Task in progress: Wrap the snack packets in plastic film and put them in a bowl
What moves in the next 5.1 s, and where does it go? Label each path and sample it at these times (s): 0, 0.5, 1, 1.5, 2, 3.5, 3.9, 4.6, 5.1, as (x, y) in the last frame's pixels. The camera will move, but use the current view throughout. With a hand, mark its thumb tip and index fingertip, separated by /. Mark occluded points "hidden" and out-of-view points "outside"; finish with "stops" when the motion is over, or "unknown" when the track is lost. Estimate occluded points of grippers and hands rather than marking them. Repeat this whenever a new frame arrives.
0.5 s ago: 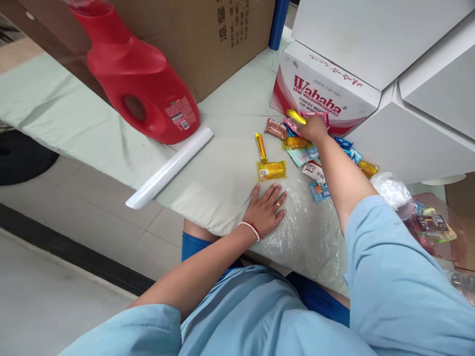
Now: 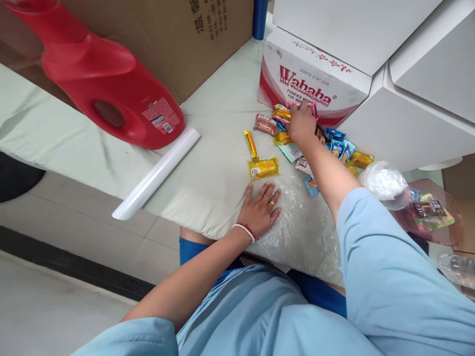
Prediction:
pink snack packet: (286, 116) (318, 162) (294, 216) (310, 214) (293, 208) (294, 217) stops
pink snack packet: (312, 110) (312, 110) (312, 110) (312, 110) (312, 110) (297, 211) (295, 211) (297, 213) (297, 215)
yellow snack bar: (282, 112) (342, 160) (296, 219) (309, 224) (293, 217) (313, 166) stops
right hand: (287, 119)/(293, 111) (325, 168)/(329, 165) (298, 228)/(296, 208) (312, 228)/(312, 213) (295, 222)/(293, 205) (313, 222)/(306, 209) (295, 224)/(296, 198) (296, 223)/(296, 201) (303, 229)/(308, 209)

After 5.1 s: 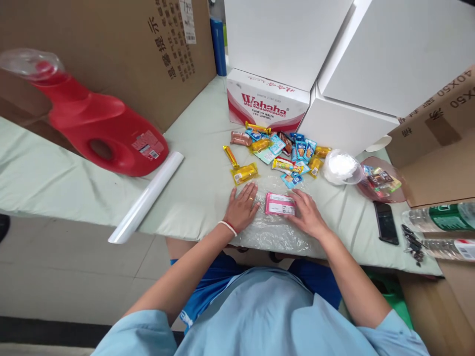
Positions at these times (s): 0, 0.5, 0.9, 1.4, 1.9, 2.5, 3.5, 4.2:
clear plastic film sheet: (276, 216) (280, 218) (281, 208) (279, 198) (281, 200) (281, 201) (275, 208) (285, 204)
pink snack packet: (279, 210) (279, 210) (279, 210) (279, 210) (290, 209) (285, 207) (273, 212) (278, 207)
pink snack packet: (280, 204) (282, 204) (282, 204) (282, 204) (292, 205) (286, 204) (275, 208) (280, 204)
left hand: (259, 203)/(259, 187) (248, 247)/(255, 234) (250, 213)/(250, 216) (249, 188)/(249, 187) (284, 200)/(291, 195) (279, 199)/(275, 187) (239, 186)/(244, 188) (271, 204)/(271, 204)
right hand: (287, 214)/(287, 197) (308, 251)/(305, 245) (315, 224)/(313, 226) (312, 198)/(310, 197) (284, 183)/(277, 173) (283, 182)/(282, 182) (281, 216)/(268, 211) (278, 217)/(270, 215)

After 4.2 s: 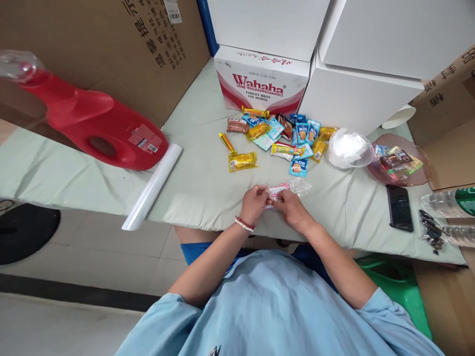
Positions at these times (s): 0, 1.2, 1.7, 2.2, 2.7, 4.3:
clear plastic film sheet: (284, 192) (283, 195) (267, 192) (272, 192) (280, 192) (403, 168)
pink snack packet: (278, 195) (277, 198) (267, 193) (273, 193) (281, 193) (403, 168)
pink snack packet: (278, 192) (277, 195) (267, 190) (273, 190) (281, 190) (403, 171)
left hand: (267, 192)/(268, 192) (274, 206)/(278, 190) (270, 211)/(278, 200) (261, 205)/(265, 199) (266, 195)/(265, 182) (235, 205)/(239, 202)
right hand: (276, 205)/(268, 203) (303, 185)/(308, 187) (274, 188)/(269, 190) (263, 209)/(263, 193) (291, 195)/(289, 184) (420, 163)/(413, 162)

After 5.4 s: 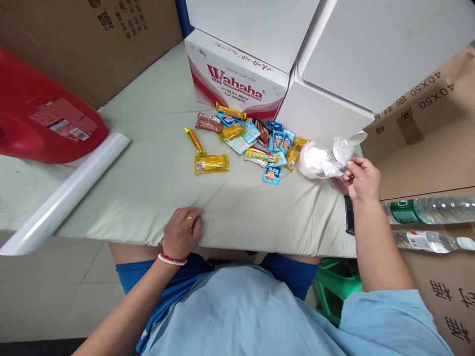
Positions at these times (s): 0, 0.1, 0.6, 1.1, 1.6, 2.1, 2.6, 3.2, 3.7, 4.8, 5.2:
clear plastic film sheet: (342, 151) (346, 157) (336, 150) (253, 229) (222, 232) (229, 233) (254, 227) (261, 228) (260, 220) (257, 231) (258, 240)
small folded plastic film: hidden hidden hidden (287, 189) (336, 169) hidden hidden hidden hidden hidden hidden
left hand: (197, 216)/(205, 213) (194, 215)/(202, 211) (213, 224)/(220, 223) (255, 230)/(250, 231) (218, 235)/(216, 238) (231, 235)/(227, 238) (239, 238)/(234, 242) (242, 232)/(236, 225) (253, 235)/(253, 236) (236, 221)/(230, 216) (245, 218)/(243, 227)
right hand: (346, 162)/(350, 160) (346, 167)/(353, 166) (336, 163)/(342, 161) (265, 224)/(264, 223) (341, 169)/(337, 164) (320, 182)/(315, 179) (269, 222)/(269, 223) (282, 220)/(283, 220) (275, 222)/(271, 223) (273, 238)/(272, 232) (276, 239)/(277, 236)

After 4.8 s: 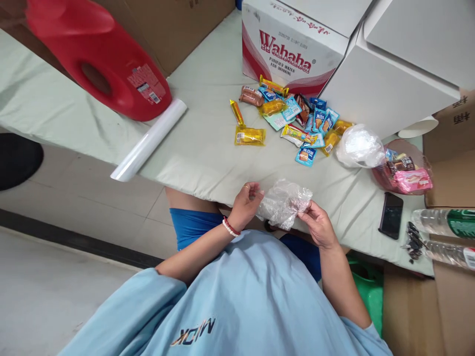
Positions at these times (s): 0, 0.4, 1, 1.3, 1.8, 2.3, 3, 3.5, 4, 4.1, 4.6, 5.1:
clear plastic film sheet: (284, 203) (284, 211) (282, 201) (276, 197) (276, 193) (273, 189) (289, 194) (286, 191) (278, 192) stops
left hand: (265, 190)/(259, 186) (275, 187)/(271, 197) (259, 178)/(257, 185) (248, 165)/(246, 170) (237, 188)/(240, 185) (278, 223)/(279, 220) (268, 208)/(272, 186) (252, 179)/(260, 170) (260, 180)/(263, 163) stops
right hand: (299, 212)/(298, 208) (301, 214)/(302, 213) (305, 190)/(303, 188) (319, 192)/(319, 192) (306, 214)/(303, 202) (308, 193)/(307, 193) (307, 205)/(319, 182) (323, 182)/(325, 173) (314, 203)/(312, 193) (323, 192)/(317, 188) (303, 138)/(303, 132) (299, 122)/(301, 117)

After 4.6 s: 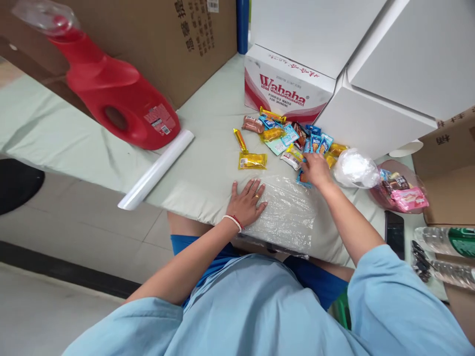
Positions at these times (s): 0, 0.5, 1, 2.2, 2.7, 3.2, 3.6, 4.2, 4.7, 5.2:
yellow snack bar: (296, 153) hidden hidden (316, 158) stops
brown chocolate snack packet: (299, 134) (299, 136) (313, 147) (277, 205) stops
brown chocolate snack packet: hidden hidden (297, 130) (297, 130) (297, 128) (296, 154) (294, 183) (280, 206) (280, 207) (281, 211)
right hand: (302, 161)/(302, 155) (298, 146)/(299, 142) (314, 146)/(315, 144) (281, 214)/(278, 198) (301, 138)/(301, 140) unknown

